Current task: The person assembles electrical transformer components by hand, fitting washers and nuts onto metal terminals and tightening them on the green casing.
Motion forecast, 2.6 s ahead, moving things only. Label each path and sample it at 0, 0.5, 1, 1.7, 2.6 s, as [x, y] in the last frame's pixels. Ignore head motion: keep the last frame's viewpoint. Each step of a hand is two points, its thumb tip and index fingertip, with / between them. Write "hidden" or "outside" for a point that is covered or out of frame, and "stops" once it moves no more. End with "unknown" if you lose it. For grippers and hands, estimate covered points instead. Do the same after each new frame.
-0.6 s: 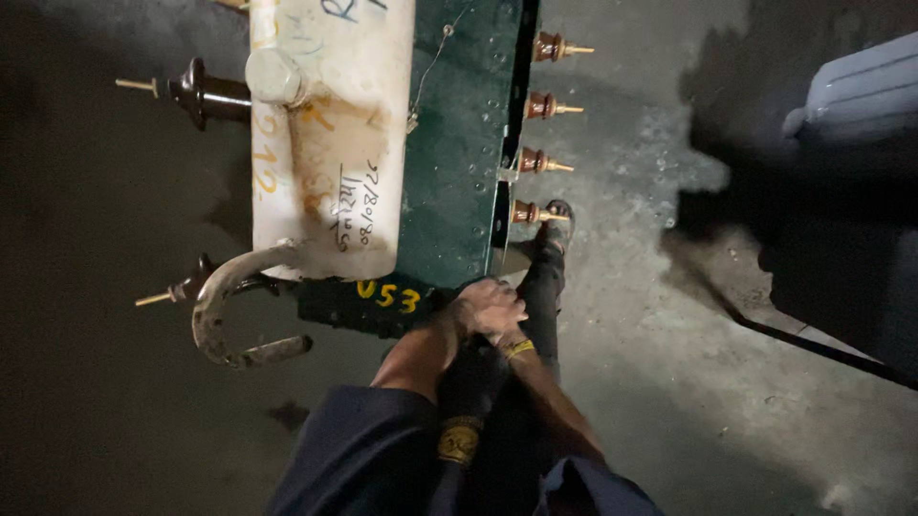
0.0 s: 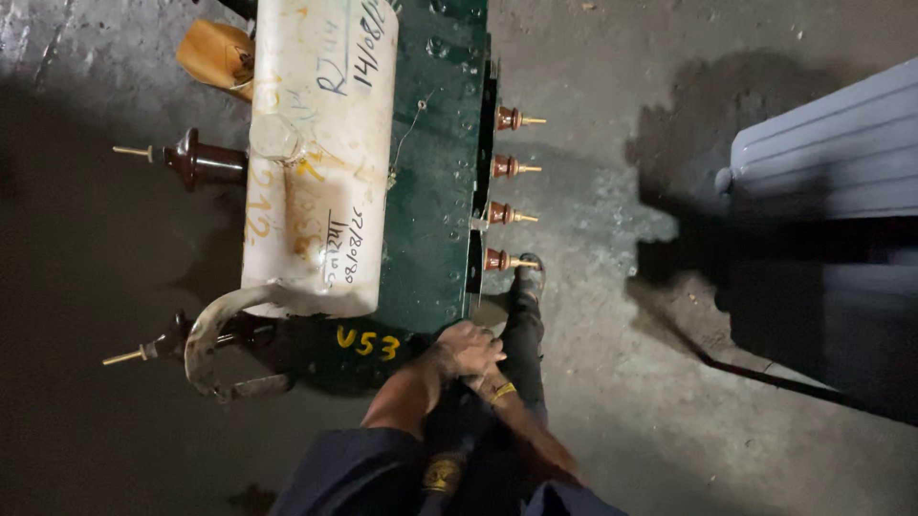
right hand: [475, 338]/[474, 315] [457, 357]/[456, 331] [454, 365]/[451, 342] stops

